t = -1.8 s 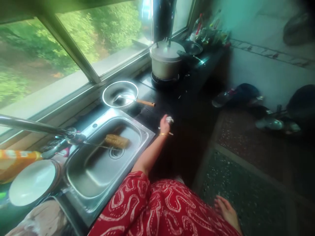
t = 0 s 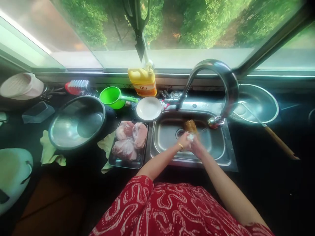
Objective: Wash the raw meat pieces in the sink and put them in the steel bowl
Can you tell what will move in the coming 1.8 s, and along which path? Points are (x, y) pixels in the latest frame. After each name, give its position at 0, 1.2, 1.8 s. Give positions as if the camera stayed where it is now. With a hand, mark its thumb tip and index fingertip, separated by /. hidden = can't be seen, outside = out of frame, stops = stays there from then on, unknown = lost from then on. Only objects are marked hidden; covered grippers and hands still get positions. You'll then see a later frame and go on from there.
small white plate: (149, 108) (192, 133) (200, 130)
left hand: (190, 142)/(190, 137) (181, 131)/(178, 121) (187, 132)/(181, 119)
right hand: (192, 136)/(189, 138) (196, 141)/(199, 134) (197, 137)/(198, 133)

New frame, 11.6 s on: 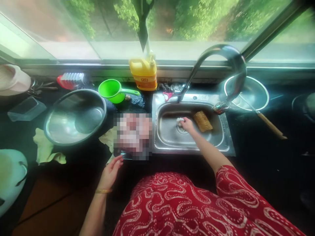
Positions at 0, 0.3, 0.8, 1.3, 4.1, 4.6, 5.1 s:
crumpled white rag: (180, 122) (164, 105) (157, 101) stops
ribbed rectangular tray: (133, 138) (133, 138) (133, 138) (134, 138) (181, 124) (190, 126) (205, 119)
left hand: (121, 160)/(122, 156) (122, 153)/(124, 148) (114, 156)/(111, 151) (116, 149)/(114, 144) (170, 118)/(173, 116) (189, 127)/(185, 117) (211, 138)/(214, 136)
right hand: (181, 121)/(180, 120) (165, 104)/(164, 103) (173, 89)/(172, 89) (177, 113)/(174, 112) (194, 132)/(190, 130) (209, 135)/(209, 127) (223, 124)/(225, 118)

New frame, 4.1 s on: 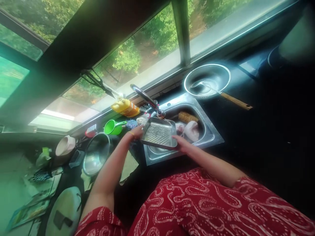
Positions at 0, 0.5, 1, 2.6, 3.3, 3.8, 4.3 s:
ribbed rectangular tray: (159, 134) (172, 131) (181, 119) (166, 133) (129, 156) (126, 168) (126, 168)
left hand: (144, 133)/(148, 130) (169, 133)/(165, 125) (186, 136)/(192, 132) (155, 136)/(147, 127) (115, 174)/(109, 172) (107, 182)/(105, 184) (103, 170)/(103, 167)
right hand: (169, 137)/(167, 135) (181, 134)/(184, 127) (187, 121)/(192, 113) (173, 141)/(174, 141) (164, 139)/(163, 139) (169, 141)/(170, 140) (168, 146)/(170, 144)

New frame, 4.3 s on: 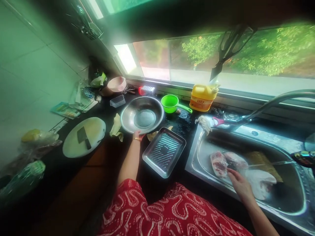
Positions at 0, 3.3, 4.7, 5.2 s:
large steel bowl: (142, 115) (152, 121) stops
raw meat piece: (236, 161) (233, 164) (229, 170) (232, 170)
right hand: (229, 173)/(226, 170) (252, 173)/(248, 169) (246, 176)/(239, 176) (254, 174)/(247, 175)

